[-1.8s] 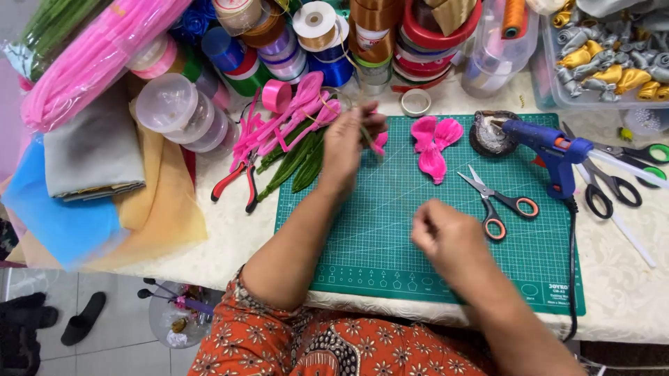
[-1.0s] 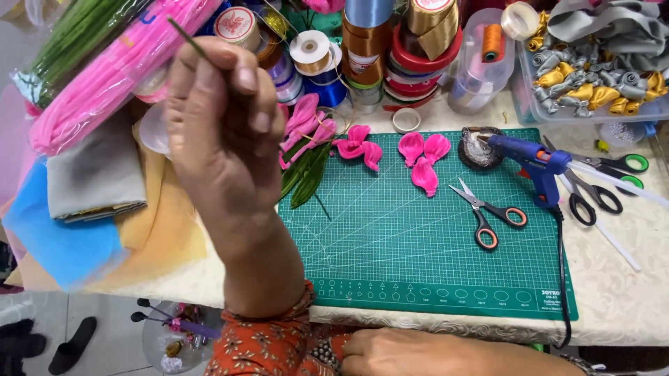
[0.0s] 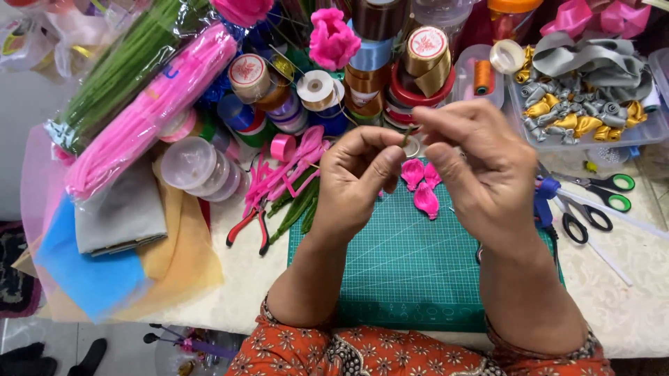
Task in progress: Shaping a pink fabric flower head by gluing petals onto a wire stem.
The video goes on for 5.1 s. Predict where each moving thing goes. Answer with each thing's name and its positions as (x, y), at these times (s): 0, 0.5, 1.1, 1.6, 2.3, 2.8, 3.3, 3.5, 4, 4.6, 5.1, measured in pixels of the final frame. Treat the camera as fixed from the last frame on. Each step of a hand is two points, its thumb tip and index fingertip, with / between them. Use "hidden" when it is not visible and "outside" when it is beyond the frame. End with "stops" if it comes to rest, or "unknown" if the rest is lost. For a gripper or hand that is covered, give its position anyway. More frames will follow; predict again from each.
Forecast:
green wire stem: (408, 136) (430, 153) (438, 154) (442, 146) (439, 142) (484, 123) (510, 109) (502, 109) (469, 125) (423, 154) (409, 185)
left hand: (396, 149)/(402, 144) (423, 163)/(438, 161) (435, 163)/(444, 162) (434, 156)/(438, 151) (432, 152)/(436, 148) (403, 158)/(406, 155) (373, 148)/(375, 143) (367, 143)/(371, 136) (401, 157)/(403, 149) (411, 166)/(416, 153) (441, 181)/(443, 173)
right hand: (425, 145)/(420, 113) (505, 106)/(510, 103) (510, 110)/(528, 112) (445, 133)/(456, 126) (448, 122)/(455, 120) (536, 91)/(539, 96) (584, 78)/(591, 82) (588, 79)/(593, 82) (499, 97)/(505, 108) (479, 123)/(485, 126) (469, 151)/(473, 150)

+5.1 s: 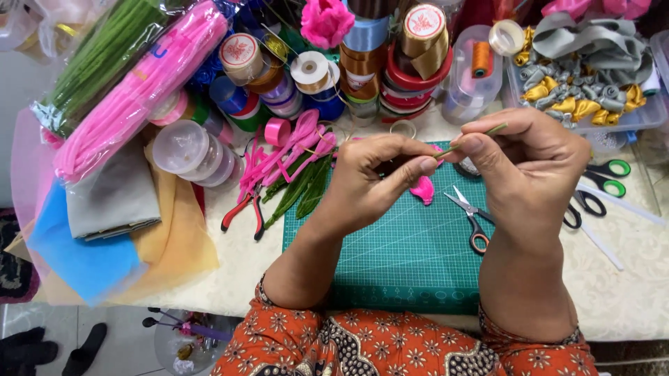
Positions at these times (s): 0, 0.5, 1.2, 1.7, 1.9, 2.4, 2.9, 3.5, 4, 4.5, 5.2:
green wire stem: (402, 167) (406, 161) (309, 138) (363, 130) (381, 127) (420, 121) (428, 128) hidden hidden hidden hidden
pink fuzzy petal: (409, 152) (409, 152) (409, 152) (412, 142) (428, 107) (472, 57) (466, 63) (479, 73) (413, 78) (407, 84) (413, 83)
left hand: (434, 163)/(437, 154) (438, 158)/(444, 143) (299, 126)/(316, 126) (348, 105)/(361, 102) (395, 116)/(405, 100) (421, 129)/(422, 114) (424, 137)/(432, 121) (425, 127)/(420, 106) (418, 117)/(417, 90) (419, 131)/(413, 88) (414, 134)/(414, 91)
right hand: (463, 132)/(467, 130) (476, 120)/(470, 124) (436, 166)/(424, 162) (421, 132)/(422, 127) (444, 99)/(447, 95) (484, 70)/(484, 73) (470, 82)/(480, 68) (476, 85)/(485, 74) (423, 103)/(420, 77) (426, 108)/(413, 93) (438, 111)/(446, 79)

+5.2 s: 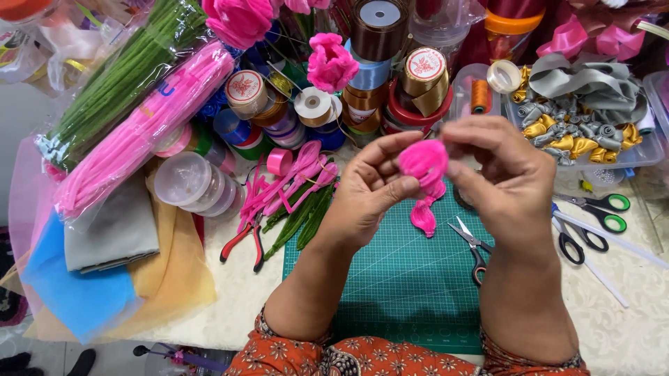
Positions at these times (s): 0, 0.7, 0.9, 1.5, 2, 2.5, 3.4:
pink fuzzy petal: (423, 163) (416, 170) (414, 171) (419, 178) (418, 173) (404, 173) (391, 162)
left hand: (418, 183)/(418, 139) (418, 184)/(401, 128) (418, 183)/(391, 126) (425, 192)/(399, 126) (424, 188)/(390, 120) (407, 172)/(369, 112) (387, 159)/(354, 111)
right hand: (442, 162)/(449, 131) (433, 176)/(432, 179) (432, 174)/(433, 179) (436, 167)/(436, 175) (434, 167)/(436, 160) (421, 172)/(419, 167) (404, 170)/(410, 159)

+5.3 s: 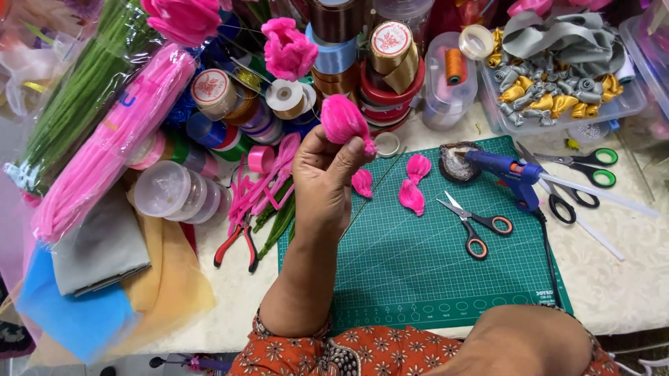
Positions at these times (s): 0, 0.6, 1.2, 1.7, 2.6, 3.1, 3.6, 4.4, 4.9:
pink fuzzy petal: (344, 122) (361, 125) (362, 124) (345, 117) (352, 120) (354, 120) (358, 121) (372, 125) (368, 124)
blue hot glue gun: (510, 172) (512, 174) (536, 161) (474, 147) (461, 174) (462, 171) (469, 169) (484, 164) (479, 169)
left hand: (360, 139)/(351, 129) (372, 143)/(350, 104) (363, 143)/(373, 107) (348, 134)/(357, 114) (354, 135)/(358, 112) (356, 136)/(362, 117) (359, 138)/(365, 123) (373, 142)/(377, 132) (367, 142)/(371, 122)

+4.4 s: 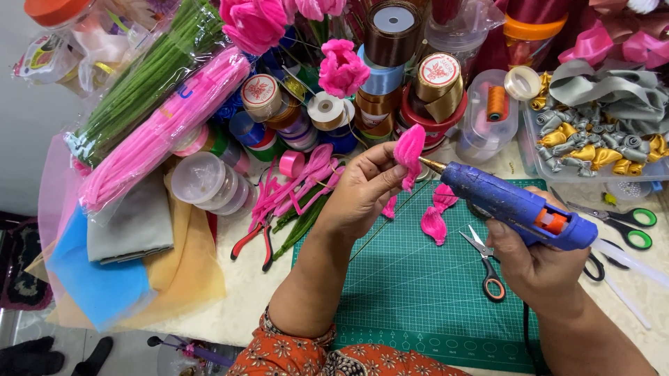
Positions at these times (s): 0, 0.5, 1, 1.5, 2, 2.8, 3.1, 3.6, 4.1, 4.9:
pink fuzzy petal: (410, 151) (405, 150) (398, 147) (392, 145) (392, 145) (400, 149) (406, 152) (409, 153) (408, 154) (386, 145)
blue hot glue gun: (517, 207) (501, 209) (486, 211) (470, 214) (474, 213) (491, 209) (503, 206) (508, 204) (507, 205) (467, 212)
left hand: (408, 167)/(414, 158) (402, 166)/(408, 148) (396, 163)/(402, 150) (391, 161)/(400, 146) (390, 160)/(398, 149) (399, 165)/(405, 151) (404, 168)/(410, 153) (405, 169)/(414, 155) (404, 170)/(413, 154) (384, 162)/(392, 143)
right hand: (494, 222)/(500, 214) (490, 226)/(504, 204) (485, 231)/(496, 213) (475, 235)/(487, 216) (475, 234)/(482, 221) (486, 229)/(498, 210) (493, 229)/(506, 204) (497, 229)/(510, 212) (494, 230)/(503, 227) (478, 240)/(489, 209)

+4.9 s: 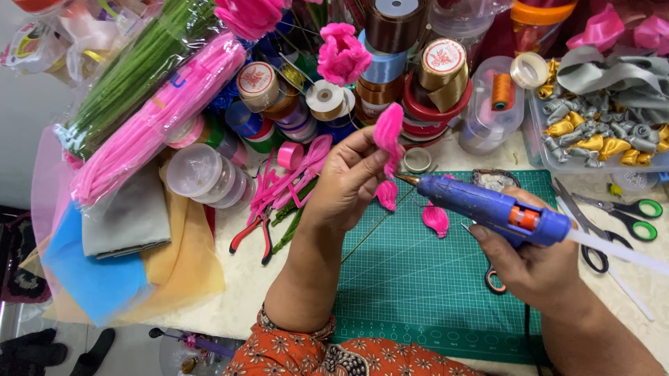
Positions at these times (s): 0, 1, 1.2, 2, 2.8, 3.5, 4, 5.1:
pink fuzzy petal: (389, 134) (319, 126) (322, 127) (352, 132) (410, 142) (415, 146) (416, 147) (424, 157)
pink fuzzy petal: (387, 194) (387, 194) (387, 194) (385, 191) (474, 158) (465, 157) (466, 161) (484, 175)
blue hot glue gun: (493, 211) (530, 198) (544, 208) stops
left hand: (387, 151)/(395, 132) (322, 149)/(327, 129) (323, 151)/(327, 129) (351, 153)/(352, 133) (407, 160)/(411, 139) (413, 165)/(418, 144) (416, 167)/(419, 143) (419, 174)/(420, 146)
right hand: (483, 231)/(495, 200) (539, 228)/(568, 226) (532, 258)/(548, 258) (383, 195)/(393, 195) (451, 174)/(468, 160) (449, 173)/(467, 161) (449, 174)/(463, 163) (444, 182)/(451, 167)

